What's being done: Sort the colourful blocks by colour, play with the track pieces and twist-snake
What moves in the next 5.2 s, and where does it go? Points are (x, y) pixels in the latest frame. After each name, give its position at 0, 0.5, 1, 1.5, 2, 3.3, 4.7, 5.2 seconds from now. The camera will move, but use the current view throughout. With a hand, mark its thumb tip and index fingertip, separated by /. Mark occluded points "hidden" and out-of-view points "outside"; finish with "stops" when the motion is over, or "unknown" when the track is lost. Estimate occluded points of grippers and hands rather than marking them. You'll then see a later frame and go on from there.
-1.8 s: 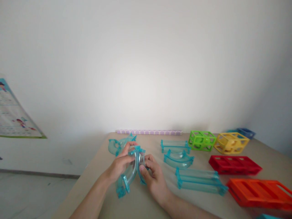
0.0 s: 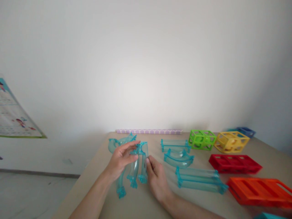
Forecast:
short curved teal track half: (135, 167) (136, 167) (135, 165) (137, 167) (137, 167) (132, 152) (143, 148) (146, 149)
short curved teal track half: (144, 163) (142, 164) (144, 164) (144, 165) (144, 165) (136, 148) (147, 147) (149, 147)
left hand: (138, 155)/(138, 142) (138, 156)/(137, 141) (137, 154)/(136, 139) (138, 159)/(139, 145) (140, 160)/(138, 144) (129, 141)/(126, 137) (130, 144)/(133, 141) (140, 158)/(147, 152)
right hand: (145, 159)/(147, 170) (144, 158)/(145, 171) (146, 159)/(146, 171) (145, 160)/(144, 170) (145, 160)/(145, 171) (145, 158)/(145, 169) (143, 158)/(147, 164) (145, 159)/(147, 161)

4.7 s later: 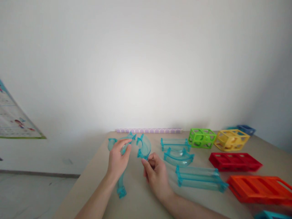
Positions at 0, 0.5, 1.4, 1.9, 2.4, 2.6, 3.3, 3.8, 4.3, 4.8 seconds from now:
short curved teal track half: (143, 148) (146, 148) (146, 148) (151, 146) stops
short curved teal track half: (146, 147) (149, 147) (149, 146) (154, 145) stops
S-shaped teal track half: (121, 180) (121, 180) (125, 177) (126, 172) (124, 170) (123, 171) (130, 166) (134, 166) (140, 154) (135, 157)
S-shaped teal track half: (127, 139) (127, 139) (127, 139) (128, 140) (127, 142) (126, 142) (122, 136) (117, 139) (120, 134) (117, 136)
left hand: (130, 144)/(132, 140) (140, 157)/(147, 152) (125, 152)/(132, 147) (123, 151)/(127, 145) (124, 149)/(124, 143) (125, 149)/(124, 144) (124, 144)/(119, 142) (117, 140)/(121, 143) (120, 143)/(118, 136) (118, 147)/(118, 141)
right hand: (143, 157)/(147, 163) (145, 158)/(147, 160) (143, 170)/(143, 154) (143, 167)/(149, 150) (129, 193)/(122, 172) (125, 206)/(119, 180) (122, 216)/(117, 195) (140, 184)/(133, 165) (143, 168)/(142, 150) (140, 170)/(134, 158)

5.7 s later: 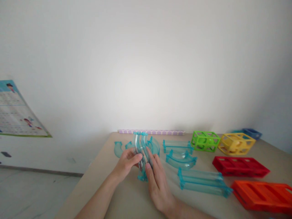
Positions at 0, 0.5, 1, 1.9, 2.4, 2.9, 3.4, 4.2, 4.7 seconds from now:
S-shaped teal track half: (146, 153) (145, 153) (141, 152) (138, 158) (142, 150) (143, 150) (141, 149) (137, 145) (134, 146)
S-shaped teal track half: (139, 152) (139, 153) (136, 152) (134, 158) (138, 150) (139, 150) (137, 150) (133, 144) (131, 146)
wide curved teal track half: (119, 150) (119, 150) (119, 150) (119, 150) (119, 150) (117, 148) (117, 147) (116, 161) (115, 179)
left hand: (142, 154)/(143, 158) (140, 150)/(142, 156) (136, 144)/(133, 140) (136, 150)/(138, 146) (134, 143)/(135, 139) (133, 154)/(136, 144) (133, 151)/(132, 147) (116, 154)/(118, 157) (114, 169)/(116, 173)
right hand: (147, 166)/(146, 150) (145, 169)/(144, 153) (137, 173)/(138, 155) (143, 165)/(148, 151) (140, 175)/(132, 167) (143, 166)/(138, 167) (142, 166)/(138, 166) (133, 161)/(127, 155) (130, 169)/(122, 161)

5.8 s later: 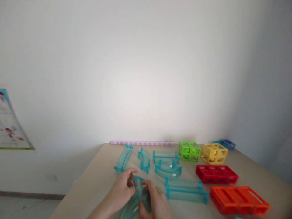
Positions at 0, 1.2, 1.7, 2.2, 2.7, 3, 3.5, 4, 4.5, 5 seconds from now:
wide curved teal track half: (130, 206) (132, 201) (127, 206) (128, 207) (126, 210) (115, 177) (104, 156) (99, 151) (140, 191) (139, 198)
wide curved teal track half: (142, 193) (146, 191) (139, 201) (135, 206) (135, 209) (118, 169) (107, 152) (98, 147) (141, 183) (140, 190)
left hand: (134, 189)/(140, 177) (136, 178)/(137, 174) (135, 181)/(137, 181) (134, 182)/(136, 182) (138, 185)/(135, 190) (109, 155)/(109, 156) (102, 161)/(96, 156) (97, 156)/(94, 155) (130, 180)/(129, 177) (127, 195)/(128, 189)
right hand: (145, 205)/(140, 185) (146, 182)/(145, 193) outside (148, 203)/(136, 184) (144, 198)/(137, 186) (145, 191)/(141, 180) (145, 196)/(138, 188) (143, 202)/(136, 201) outside outside

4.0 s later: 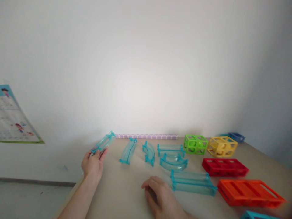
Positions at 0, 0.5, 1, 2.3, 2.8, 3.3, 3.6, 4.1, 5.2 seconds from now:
wide curved teal track half: (104, 145) (146, 183) (145, 190) (143, 187) stops
wide curved teal track half: (102, 141) (147, 175) (146, 182) stops
purple and white twist-snake: (146, 136) (146, 136) (146, 136) (146, 139) (139, 118) (150, 174) (142, 176) (146, 178) (149, 181)
left hand: (102, 149)/(98, 149) (136, 172)/(134, 169) (133, 187)/(134, 180) (125, 141)/(123, 140) (115, 137)/(114, 136) (123, 152)/(125, 149) (135, 155)/(139, 154) (143, 161)/(147, 164) (148, 154)/(144, 175)
right hand: (149, 193)/(142, 191) outside outside unknown

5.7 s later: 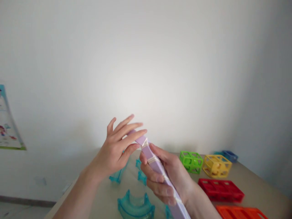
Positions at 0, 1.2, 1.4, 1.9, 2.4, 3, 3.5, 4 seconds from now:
purple and white twist-snake: (160, 170) (148, 167) (146, 165) (147, 159) (144, 154) (143, 151) (132, 162) (124, 172)
left hand: (136, 141)/(145, 129) (133, 141)/(134, 145) (132, 141)/(134, 146) (137, 138)/(143, 142) (136, 141)/(142, 144) (136, 135)/(142, 141) (127, 147)/(135, 159) (119, 176)/(133, 169)
right hand: (149, 144)/(143, 161) (142, 149)/(138, 163) (142, 149)/(137, 165) (148, 145)/(141, 161) (141, 150)/(137, 164) (143, 146)/(137, 160) (133, 164)/(130, 182) (129, 170)/(124, 199)

